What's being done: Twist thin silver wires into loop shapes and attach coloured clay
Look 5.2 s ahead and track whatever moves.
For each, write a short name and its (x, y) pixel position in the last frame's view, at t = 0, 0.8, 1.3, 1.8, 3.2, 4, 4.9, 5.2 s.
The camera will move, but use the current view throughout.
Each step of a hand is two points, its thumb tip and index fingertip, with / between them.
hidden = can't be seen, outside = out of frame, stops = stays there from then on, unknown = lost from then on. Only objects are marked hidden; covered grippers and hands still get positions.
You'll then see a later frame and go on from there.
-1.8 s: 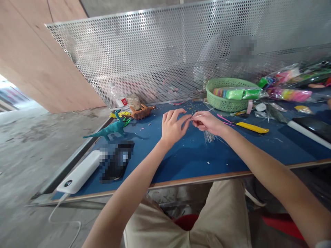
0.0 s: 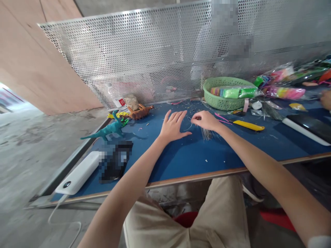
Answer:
thin silver wire: (184, 123) (177, 124) (176, 126) (175, 126) (176, 129) (176, 129) (174, 131) (174, 133)
left hand: (191, 133)/(187, 112) (186, 127)/(181, 111) (190, 128)/(182, 113) (188, 126)/(180, 112) (185, 127)/(183, 120) (185, 129)/(186, 120) (185, 128)/(184, 124) (184, 128)/(184, 126)
right hand: (192, 121)/(192, 124) (190, 119)/(190, 122) (187, 121)/(188, 125) (185, 123)/(187, 127) (188, 123)/(187, 127) (188, 124)/(186, 129) (187, 125)/(187, 130) (186, 127)/(186, 131)

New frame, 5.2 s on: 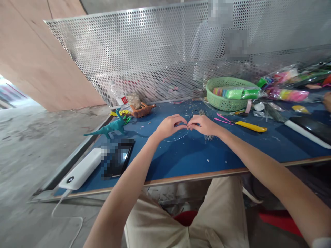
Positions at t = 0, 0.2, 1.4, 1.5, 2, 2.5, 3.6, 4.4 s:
pack of multicoloured clay: (237, 93) (237, 93) (241, 79) (242, 78) (233, 72) (210, 86) (179, 104) (180, 106)
left hand: (187, 127)/(187, 125) (186, 124)/(186, 124) (183, 124)/(183, 126) (183, 124)/(183, 126) (183, 125)/(183, 127) (182, 117)/(179, 114) (174, 109)/(173, 103) (181, 114)/(176, 108)

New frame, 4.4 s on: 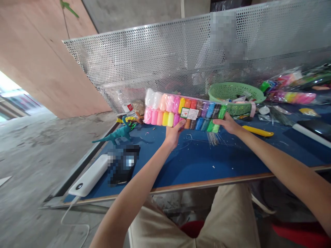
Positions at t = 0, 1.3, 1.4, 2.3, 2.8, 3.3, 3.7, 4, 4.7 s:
pack of multicoloured clay: (185, 112) (185, 112) (185, 112) (185, 112) (185, 113) (183, 114) (176, 113) (175, 111) (170, 110)
green plastic basket: (235, 99) (235, 99) (235, 99) (235, 99) (235, 99) (235, 99) (237, 97) (237, 90) (235, 90)
left hand: (186, 121)/(180, 114) (186, 121)/(181, 115) (186, 121)/(181, 115) (170, 116)/(178, 114) (171, 116)/(179, 115) (170, 115)/(178, 115) (160, 114)/(168, 113) (160, 113)/(166, 112) (157, 113)/(163, 111)
right hand: (211, 122)/(210, 114) (211, 123)/(209, 115) (211, 123)/(209, 115) (212, 122)/(209, 116) (212, 122)/(208, 117) (211, 124)/(207, 121) (223, 111)/(226, 101) (223, 118)/(225, 116) (225, 119)/(228, 117)

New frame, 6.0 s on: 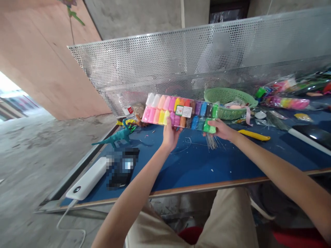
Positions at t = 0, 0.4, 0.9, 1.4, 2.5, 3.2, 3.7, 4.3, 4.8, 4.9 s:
thin silver wire: (181, 145) (179, 145) (178, 148) (178, 148) (181, 150) (182, 128) (184, 131) (180, 129) (184, 129) (184, 129)
pack of multicoloured clay: (180, 113) (215, 89) (235, 104) stops
left hand: (170, 116)/(175, 114) (185, 134)/(187, 133) (186, 139)/(187, 139) (184, 138)/(186, 139) (185, 140)/(184, 141) (175, 119)/(177, 118) (177, 122)/(178, 127) (178, 120)/(179, 120) (183, 126)/(184, 128) (183, 126)/(184, 128)
right hand: (209, 121)/(205, 124) (237, 101)/(235, 105) (236, 102)/(230, 109) (192, 144)/(193, 143) (193, 126)/(190, 128) (188, 128)/(189, 124) (194, 128)/(195, 130) (190, 127)/(188, 128) stops

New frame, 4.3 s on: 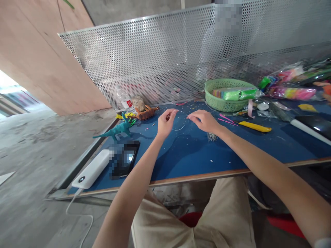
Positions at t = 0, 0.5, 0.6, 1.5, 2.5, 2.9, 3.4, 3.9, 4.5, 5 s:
thin silver wire: (178, 121) (183, 120) (183, 120) (185, 122) (186, 121) (186, 121) (186, 120) (185, 119) (184, 119) (182, 118)
left hand: (177, 112)/(178, 113) (182, 118)/(183, 120) (182, 118)/(183, 120) (183, 120)/(187, 123) (186, 123)/(187, 124) (187, 124)/(188, 125) (188, 122)/(192, 122) (187, 121)/(191, 121) (188, 122)/(192, 123) (190, 124)/(192, 122)

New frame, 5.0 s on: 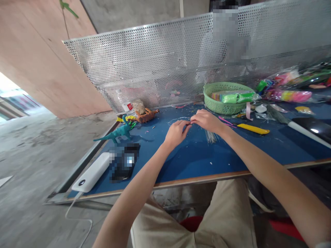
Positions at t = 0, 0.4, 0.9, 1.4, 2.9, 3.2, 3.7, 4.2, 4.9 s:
thin silver wire: (182, 121) (184, 122) (186, 121) (186, 122) (184, 123) (185, 127) (185, 129) (185, 126) (186, 124)

